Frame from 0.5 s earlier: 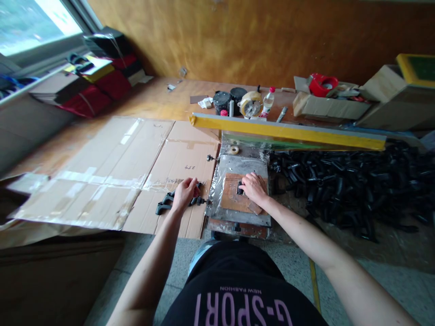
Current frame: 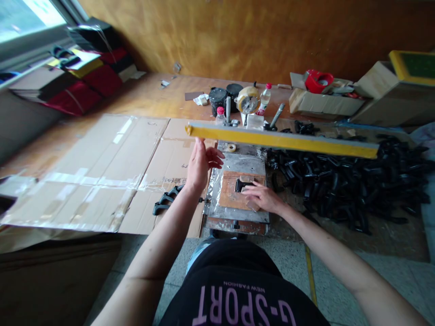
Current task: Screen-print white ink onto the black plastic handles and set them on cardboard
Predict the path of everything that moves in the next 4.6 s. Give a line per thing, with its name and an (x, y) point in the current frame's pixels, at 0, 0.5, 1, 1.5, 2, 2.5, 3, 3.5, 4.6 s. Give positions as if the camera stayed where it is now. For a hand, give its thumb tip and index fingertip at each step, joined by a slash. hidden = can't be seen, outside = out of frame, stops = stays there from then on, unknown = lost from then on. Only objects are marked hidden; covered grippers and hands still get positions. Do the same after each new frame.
yellow-edged screen-printing frame: (275, 142) (243, 188) (244, 188) (250, 181) (275, 137) stops
ink-covered squeegee: hidden (242, 164) (242, 184) (251, 146) stops
black plastic handle: (244, 185) hidden hidden hidden (242, 182) (157, 223) hidden hidden hidden
bunch of black plastic handles: (171, 197) (171, 197) (171, 197) (171, 197) (171, 197) (160, 199) (145, 183) (142, 180) (140, 177)
left hand: (200, 139)/(214, 137) (218, 189)/(213, 179) (217, 189)/(213, 180) (202, 160)/(215, 165) (227, 177)/(236, 181) (160, 217)/(171, 219) (155, 192)/(159, 200) (152, 195)/(155, 203) (159, 191)/(152, 199)
right hand: (249, 195)/(244, 192) (247, 170)/(246, 163) (248, 191)/(243, 192) (274, 144)/(275, 137) (247, 186)/(250, 187) (185, 202)/(187, 199) (173, 199)/(177, 193) stops

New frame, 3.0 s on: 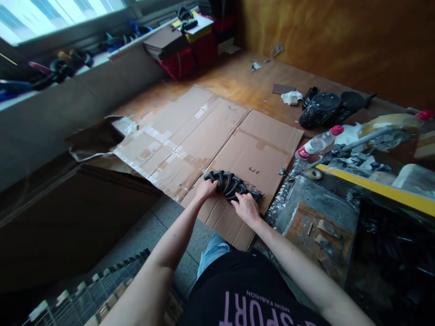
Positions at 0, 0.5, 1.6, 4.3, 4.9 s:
yellow-edged screen-printing frame: (391, 190) (391, 190) (391, 190) (391, 190) (366, 175)
ink-covered squeegee: (372, 200) (372, 200) (372, 200) (372, 200) (362, 207)
bunch of black plastic handles: (228, 184) (226, 178) (227, 176) (279, 128) (279, 128)
black plastic handle: hidden hidden hidden (387, 315) (325, 236)
right hand: (234, 201)/(237, 195) (237, 199)/(239, 194) (236, 199)/(237, 192) (390, 325)/(387, 313) (331, 245)/(323, 234)

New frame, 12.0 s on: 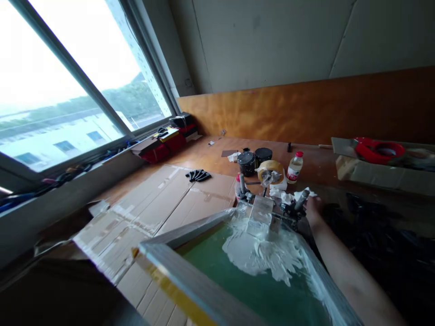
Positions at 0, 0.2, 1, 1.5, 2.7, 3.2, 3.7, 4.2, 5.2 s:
black plastic handle: hidden (224, 293) (214, 325) outside (209, 315) stops
white tissue: hidden (322, 204) (206, 297) (215, 313) hidden hidden (270, 314) outside (263, 316)
clear bottle with pink cap: (239, 187) (239, 187) (239, 187) (239, 187) (239, 187) (232, 179) (231, 220) (229, 324) (229, 325)

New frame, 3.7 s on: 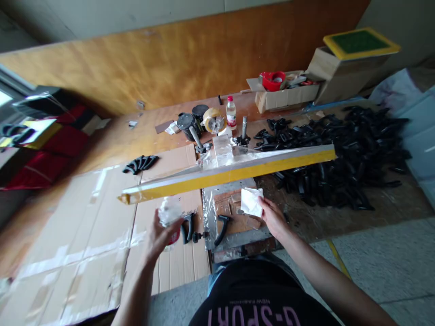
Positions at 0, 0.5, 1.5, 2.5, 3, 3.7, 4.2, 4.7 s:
white tissue: (251, 201) (252, 211) (249, 205) hidden hidden (215, 214) (218, 222) (231, 230)
clear bottle with pink cap: (201, 170) (233, 220) (234, 215) (164, 149) (184, 137) (179, 163) stops
right hand: (258, 198)/(254, 198) (257, 206)/(251, 208) (255, 197)/(250, 199) (252, 204)/(252, 202) (245, 211)/(247, 215) (225, 218)/(216, 213) (228, 226)/(218, 221) (242, 231)/(231, 232)

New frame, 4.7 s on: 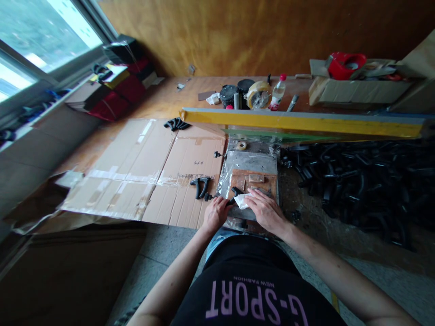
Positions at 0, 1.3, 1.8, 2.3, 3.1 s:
yellow-edged screen-printing frame: (299, 125) (299, 125) (299, 125) (299, 125) (259, 183)
white tissue: (242, 201) (284, 196) (274, 196) (260, 193) hidden
right hand: (252, 205)/(241, 202) (293, 195)/(289, 191) (282, 196)/(278, 192) (264, 192)/(261, 187) (269, 144)/(270, 127)

